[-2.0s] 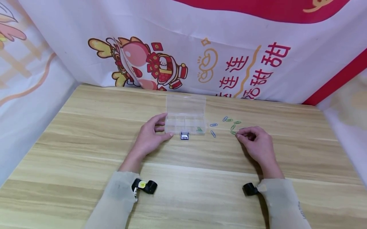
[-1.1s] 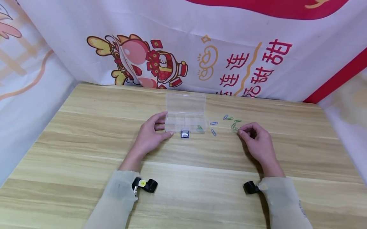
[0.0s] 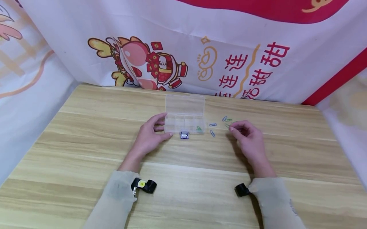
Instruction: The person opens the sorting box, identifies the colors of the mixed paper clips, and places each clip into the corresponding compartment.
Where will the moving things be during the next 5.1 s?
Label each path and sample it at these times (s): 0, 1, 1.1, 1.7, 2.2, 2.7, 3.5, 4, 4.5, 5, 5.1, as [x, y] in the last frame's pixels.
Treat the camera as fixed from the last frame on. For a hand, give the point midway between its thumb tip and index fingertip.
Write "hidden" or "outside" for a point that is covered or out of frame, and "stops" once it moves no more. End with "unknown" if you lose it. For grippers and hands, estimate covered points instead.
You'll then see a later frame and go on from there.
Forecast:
green paper clip: [228, 126] [200, 126] stops
right hand: [227, 125] [201, 126] [201, 126] [202, 126] [201, 126] [201, 126] [219, 124] [212, 131] [213, 132] [215, 128] [216, 128]

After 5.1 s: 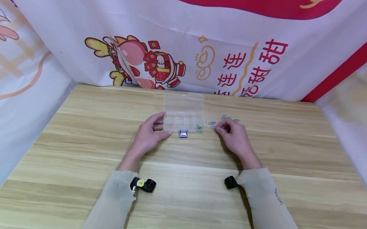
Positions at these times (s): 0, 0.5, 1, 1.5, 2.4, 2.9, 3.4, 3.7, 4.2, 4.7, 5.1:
blue paper clip: [213, 127] [215, 126] [215, 125] [215, 125] [213, 125] [215, 123] [215, 118] [205, 117] [201, 116] [201, 123] [201, 123]
right hand: [214, 127] [216, 125] [216, 124] [215, 125] [215, 125] [216, 123] [215, 119] [207, 117] [203, 117] [202, 118] [208, 118]

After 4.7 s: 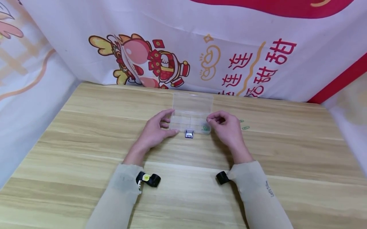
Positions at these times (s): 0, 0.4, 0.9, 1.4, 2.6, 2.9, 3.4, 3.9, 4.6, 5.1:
blue paper clip: [216, 124] [216, 124] [216, 124] [216, 124] [216, 123] [217, 123] [217, 123] [219, 120] [223, 116] [224, 112]
right hand: [206, 119] [213, 119] [228, 119] [222, 121] [216, 123] [217, 123] [217, 124] [218, 121] [222, 117] [224, 112]

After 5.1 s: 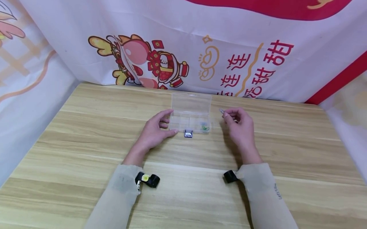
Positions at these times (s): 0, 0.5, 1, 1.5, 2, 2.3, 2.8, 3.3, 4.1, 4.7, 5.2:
blue paper clip: [222, 112] [217, 115] [206, 118] [202, 121] stops
green paper clip: hidden hidden [239, 121] [239, 121] [239, 121] [239, 121] [239, 121] [239, 122] [242, 117] [243, 112] [226, 115]
right hand: [222, 113] [217, 115] [208, 118] [208, 118] [237, 110] [242, 111] [238, 118] [238, 121] [241, 116] [241, 112] [225, 115]

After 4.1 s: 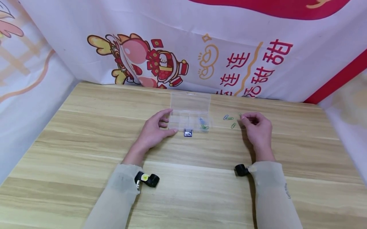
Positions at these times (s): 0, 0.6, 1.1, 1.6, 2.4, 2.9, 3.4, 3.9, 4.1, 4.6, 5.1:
green paper clip: [241, 116] [242, 111] [225, 114] [207, 125] hidden hidden hidden hidden hidden hidden hidden
right hand: [240, 115] [241, 111] [224, 115] [209, 124] [216, 120] [246, 115] [243, 122] [241, 126] [242, 127] [242, 127] [243, 123]

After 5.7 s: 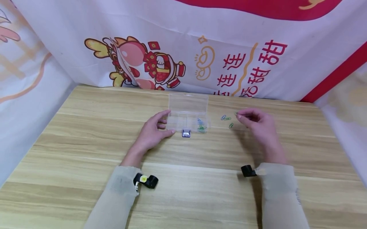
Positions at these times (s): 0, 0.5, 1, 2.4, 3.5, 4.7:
green paper clip: [236, 114] [203, 125] hidden hidden hidden hidden
green paper clip: [231, 125] hidden hidden [231, 125] [232, 127] [208, 125]
right hand: [234, 114] [205, 125] [206, 124] [229, 124] [232, 127] [209, 125]

